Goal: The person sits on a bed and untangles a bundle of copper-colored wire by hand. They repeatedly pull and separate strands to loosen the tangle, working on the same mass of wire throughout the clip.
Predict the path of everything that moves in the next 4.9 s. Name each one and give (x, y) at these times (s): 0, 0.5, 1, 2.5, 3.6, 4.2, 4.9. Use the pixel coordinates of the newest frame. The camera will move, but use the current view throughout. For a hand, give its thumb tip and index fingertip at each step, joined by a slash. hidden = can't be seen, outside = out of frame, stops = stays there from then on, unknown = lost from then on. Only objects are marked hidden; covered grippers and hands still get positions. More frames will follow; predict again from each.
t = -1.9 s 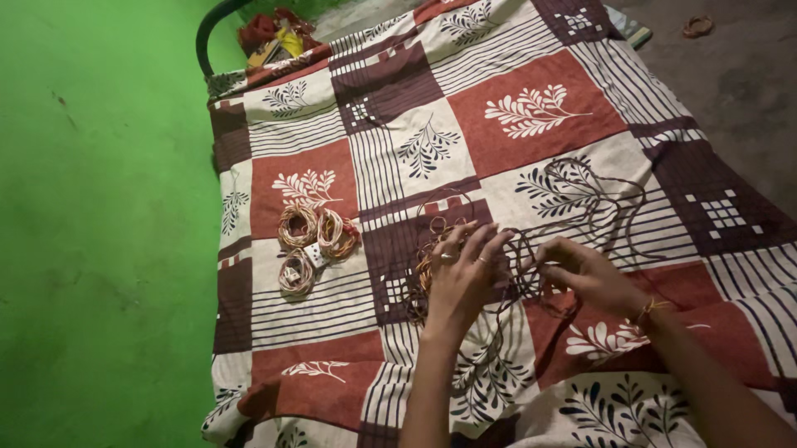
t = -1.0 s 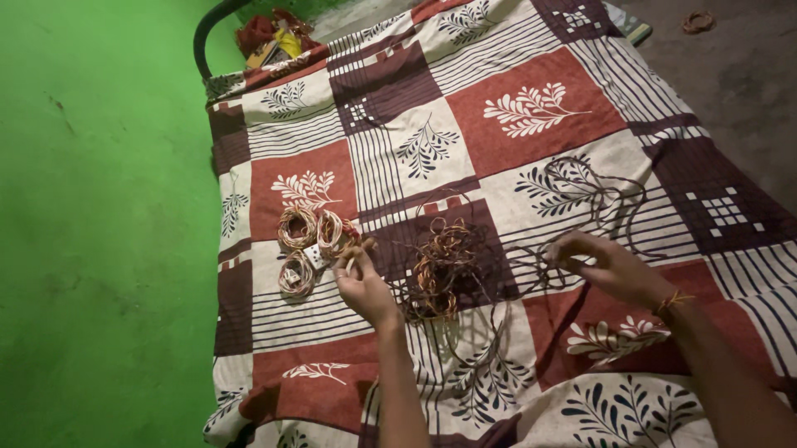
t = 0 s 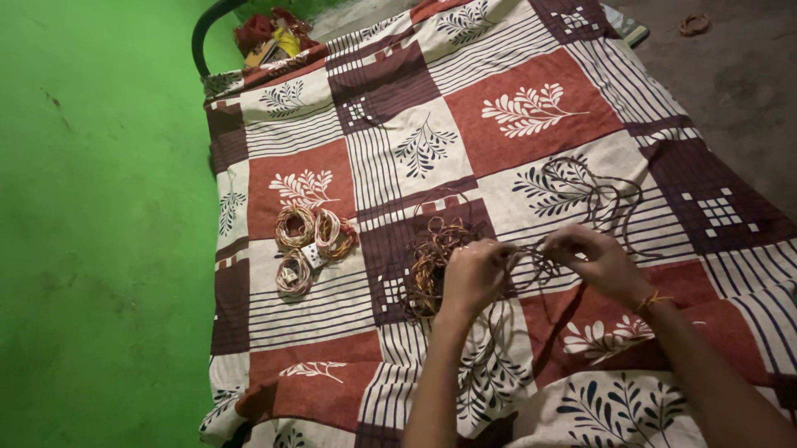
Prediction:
left hand: (523, 256)/(515, 250) (462, 228)/(461, 220) (457, 235)/(467, 201) (507, 236)/(504, 231) (524, 247)/(521, 223) (511, 243)/(513, 236) (520, 249)/(512, 223)
right hand: (553, 256)/(545, 248) (550, 242)/(547, 223) (545, 248)/(543, 236) (528, 244)/(519, 231) (545, 246)/(524, 234) (543, 237)/(528, 223) (544, 235)/(531, 219)

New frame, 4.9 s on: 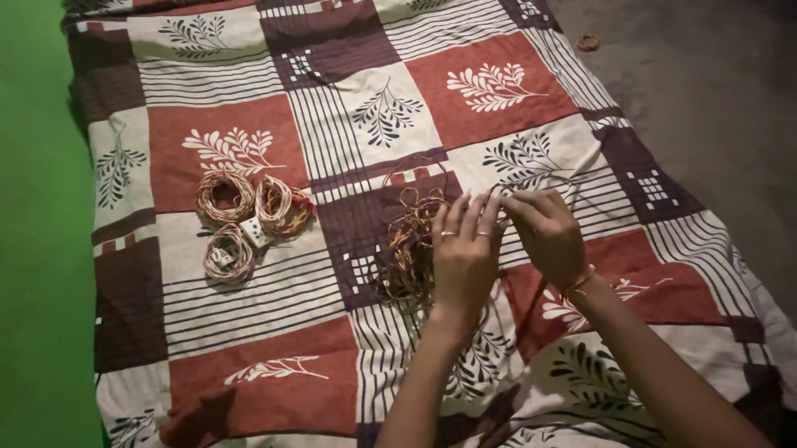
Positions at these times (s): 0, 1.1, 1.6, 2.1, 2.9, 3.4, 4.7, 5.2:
tangled bundle of copper and brown wire: (433, 246) (445, 244) (451, 240) (440, 237) (437, 245) (448, 239) (442, 241) (439, 238)
left hand: (497, 225)/(491, 199) (447, 207)/(456, 203) (422, 202)/(422, 163) (529, 238)/(515, 193) (485, 204)/(480, 193) (441, 182)/(448, 179) (432, 196)/(439, 191) (414, 198)/(425, 195)
right hand: (512, 212)/(503, 196) (518, 214)/(513, 197) (534, 213)/(533, 201) (528, 210)/(525, 188) (520, 197)/(521, 181) (526, 200)/(526, 187) (515, 204)/(509, 186) (507, 204)/(501, 188)

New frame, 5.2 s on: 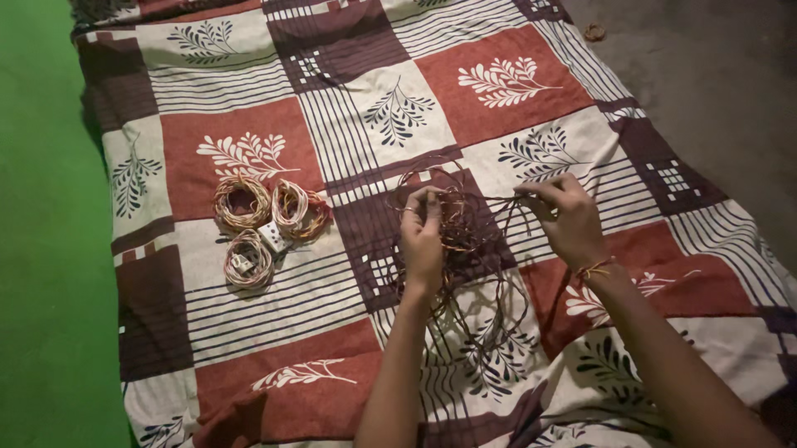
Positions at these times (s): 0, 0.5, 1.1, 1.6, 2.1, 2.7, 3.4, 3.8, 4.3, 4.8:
left hand: (431, 197)/(442, 194) (380, 204)/(382, 196) (424, 205)/(443, 180) (435, 201)/(437, 190) (483, 208)/(484, 184) (481, 213)/(489, 204) (487, 214)/(483, 205) (476, 211)/(471, 208) (479, 215)/(474, 213) (480, 213)/(478, 215)
right hand: (524, 203)/(517, 186) (533, 209)/(535, 198) (524, 209)/(521, 194) (545, 194)/(540, 185) (568, 194)/(560, 176) (514, 223)/(512, 195) (511, 213)/(510, 201) (540, 197)/(533, 192) (504, 219)/(509, 208) (565, 185)/(560, 184)

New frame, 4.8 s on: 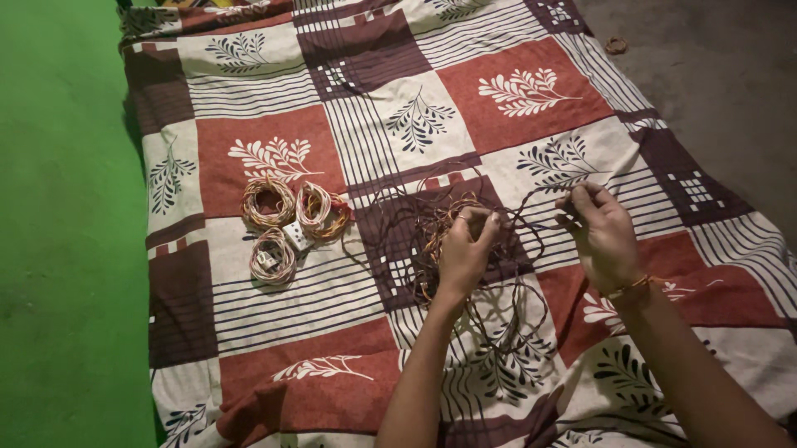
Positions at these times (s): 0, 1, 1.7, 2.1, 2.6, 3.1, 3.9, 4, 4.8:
left hand: (495, 217)/(494, 218) (489, 210)/(495, 209) (499, 218)/(504, 211) (486, 222)/(482, 208) (488, 227)/(500, 218) (524, 241)/(538, 231) (513, 247)/(519, 225) (511, 248)/(518, 224) (494, 243)/(503, 217)
right hand: (581, 190)/(576, 189) (570, 200)/(563, 198) (558, 209)/(551, 195) (550, 231)/(542, 217) (538, 236)/(540, 236) (579, 199)/(566, 207) (547, 232)/(548, 219) (539, 247)/(524, 234) (584, 226)/(585, 217)

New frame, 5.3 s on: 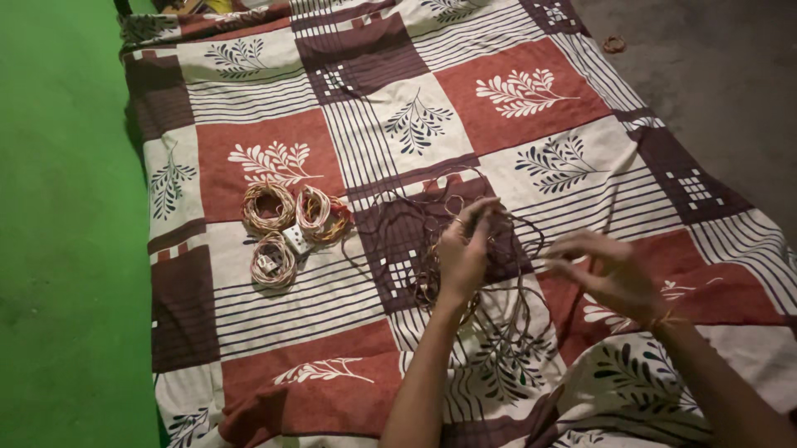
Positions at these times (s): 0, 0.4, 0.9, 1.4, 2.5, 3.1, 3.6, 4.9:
tangled bundle of copper and brown wire: (473, 259) (475, 257) (475, 249) (476, 247) (473, 245) (474, 244) (480, 241) (468, 241)
left hand: (489, 215)/(496, 201) (474, 211)/(484, 200) (508, 237)/(477, 205) (493, 263)/(497, 225) (504, 260)/(503, 238) (522, 264)/(520, 257) (512, 266)/(511, 256) (460, 274)/(436, 247)
right hand: (552, 270)/(548, 256) (535, 252)/(535, 239) (566, 221)/(562, 212) (617, 194)/(609, 185) (537, 249)/(534, 239) (567, 238)/(554, 233) (630, 190)/(628, 181) (492, 265)/(486, 252)

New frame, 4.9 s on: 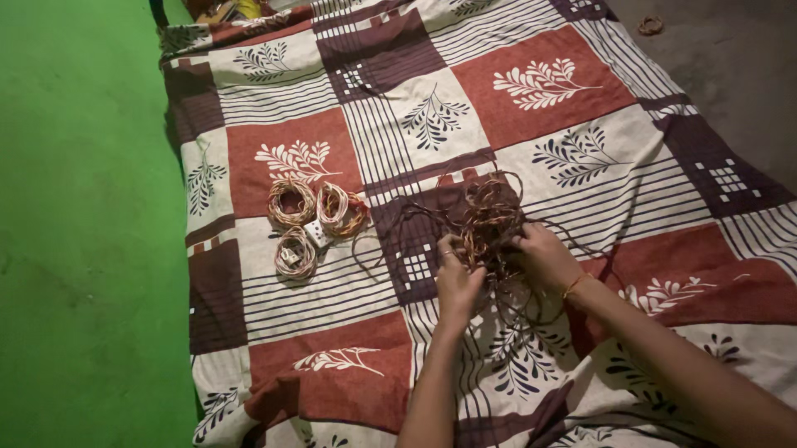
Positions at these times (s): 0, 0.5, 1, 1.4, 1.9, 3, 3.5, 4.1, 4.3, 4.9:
tangled bundle of copper and brown wire: (488, 234) (486, 228) (487, 233) (503, 234) (512, 235) (511, 245) (511, 245) (527, 245) (517, 246) (503, 243)
left hand: (480, 267)/(455, 240) (461, 253)/(437, 230) (451, 245)/(440, 236) (470, 244)/(457, 238) (470, 245)/(458, 241) (470, 237)/(462, 227) (452, 234)/(444, 231) (500, 248)/(500, 228) (488, 256)/(489, 237) (465, 242)/(454, 230)
right hand: (513, 258)/(507, 245) (531, 264)/(510, 247) (548, 263)/(535, 250) (540, 275)/(527, 266) (514, 242)/(510, 228) (510, 232)/(506, 222) (552, 224)/(547, 223) (529, 276)/(507, 244) (543, 258)/(533, 229) (565, 210)/(567, 210)

